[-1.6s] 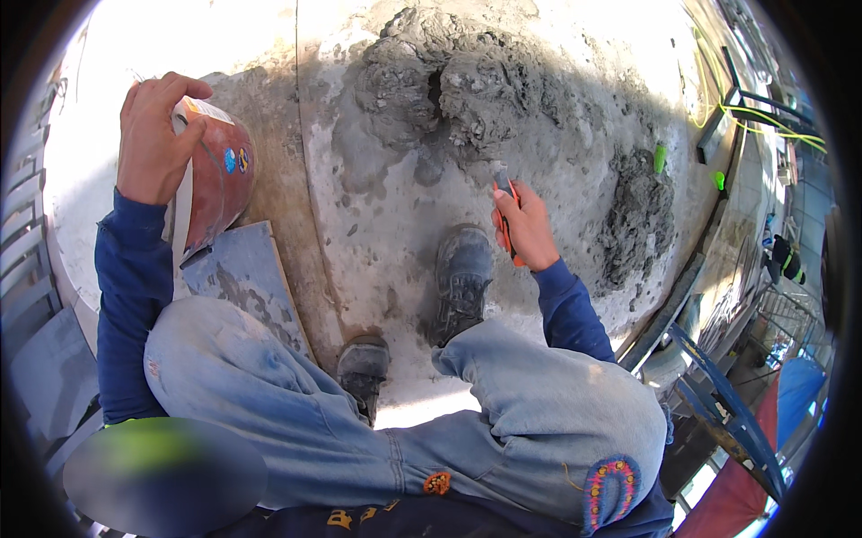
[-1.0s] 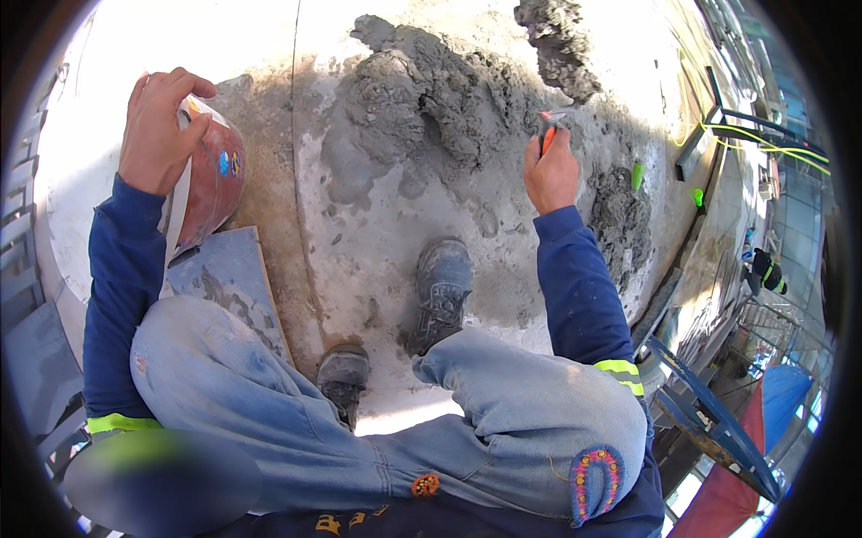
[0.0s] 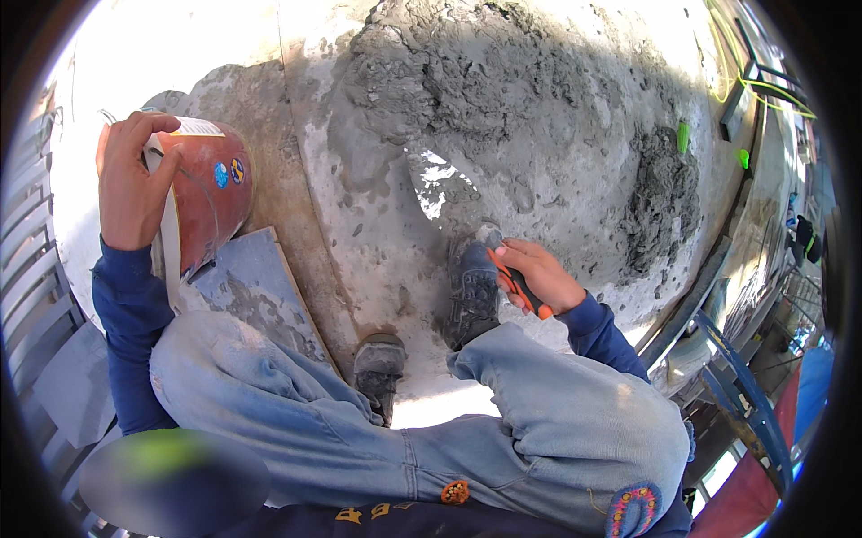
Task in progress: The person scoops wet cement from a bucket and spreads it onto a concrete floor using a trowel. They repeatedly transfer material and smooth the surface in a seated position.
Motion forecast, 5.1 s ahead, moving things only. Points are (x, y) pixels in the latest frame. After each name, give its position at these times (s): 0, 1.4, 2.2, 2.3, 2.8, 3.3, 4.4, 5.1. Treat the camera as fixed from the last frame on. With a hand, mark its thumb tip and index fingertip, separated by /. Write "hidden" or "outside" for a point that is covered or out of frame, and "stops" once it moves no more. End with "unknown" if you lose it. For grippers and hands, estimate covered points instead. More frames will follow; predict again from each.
trowel with orange and black handle: (482, 231) (613, 97) (400, 72) (423, 69) (527, 121) (461, 148) (511, 95) (527, 120)
right hand: (500, 250)/(496, 263) (588, 138)/(594, 133) (407, 86)/(398, 97) (437, 82)/(413, 91) (561, 148)/(531, 146) (475, 177)/(454, 177) (544, 118)/(516, 116) (552, 145)/(524, 146)

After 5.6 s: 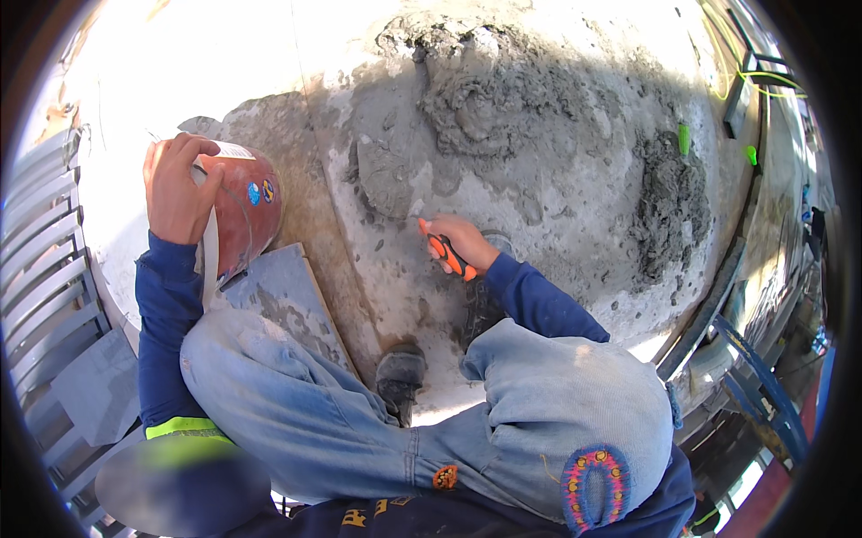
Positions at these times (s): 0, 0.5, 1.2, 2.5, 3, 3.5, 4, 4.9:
trowel with orange and black handle: (411, 215) (508, 116) (589, 216) (565, 86) (595, 41) (583, 166) (343, 70) (520, 128)
right hand: (429, 223)/(424, 235) (518, 145)/(496, 146) (588, 238)/(584, 240) (555, 132)/(571, 116) (607, 82)/(617, 80) (569, 202)/(571, 211) (327, 85)/(329, 93) (545, 149)/(523, 159)

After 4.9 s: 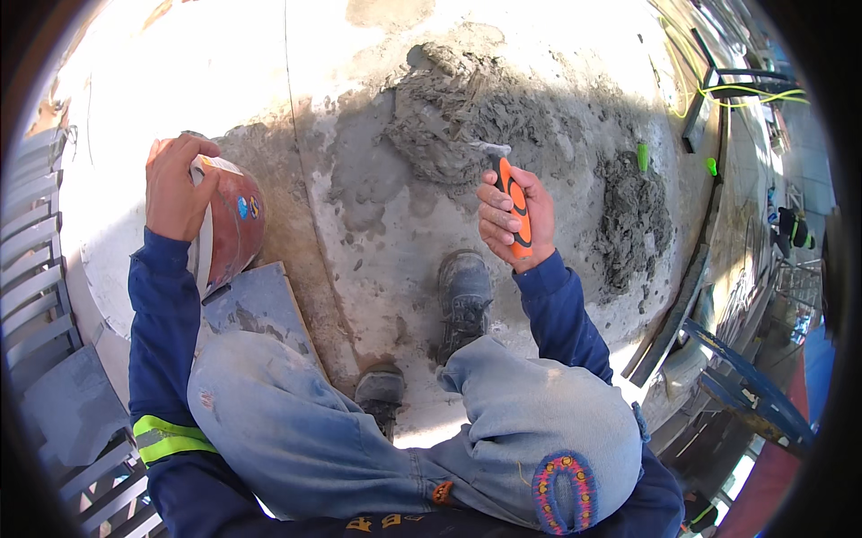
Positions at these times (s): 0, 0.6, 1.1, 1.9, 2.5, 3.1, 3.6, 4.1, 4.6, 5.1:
trowel with orange and black handle: (493, 149) (478, 116) (501, 145) (523, 57) (512, 107) (448, 42) (516, 100) (582, 103) (505, 80) (497, 152)
right hand: (515, 167)/(496, 176) (483, 126)/(500, 138) (506, 160)/(517, 176) (547, 76)/(548, 66) (541, 113)/(527, 103) (494, 53)/(487, 36) (556, 116)/(549, 105) (576, 123)/(583, 130) (533, 103)/(533, 96) (521, 185)/(519, 166)

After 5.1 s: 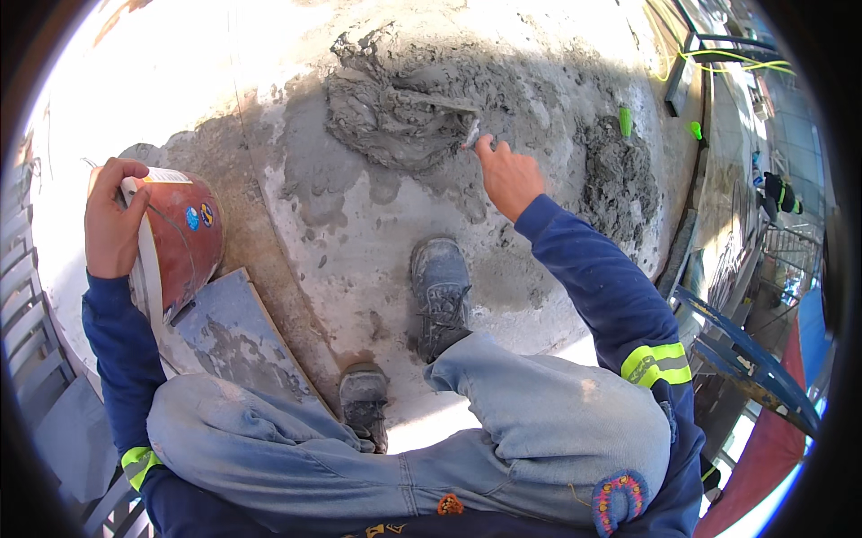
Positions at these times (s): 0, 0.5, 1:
trowel with orange and black handle: (461, 124) (476, 97) (565, 168)
right hand: (491, 158)/(487, 137) (504, 146)/(504, 131) (555, 198)/(558, 192)

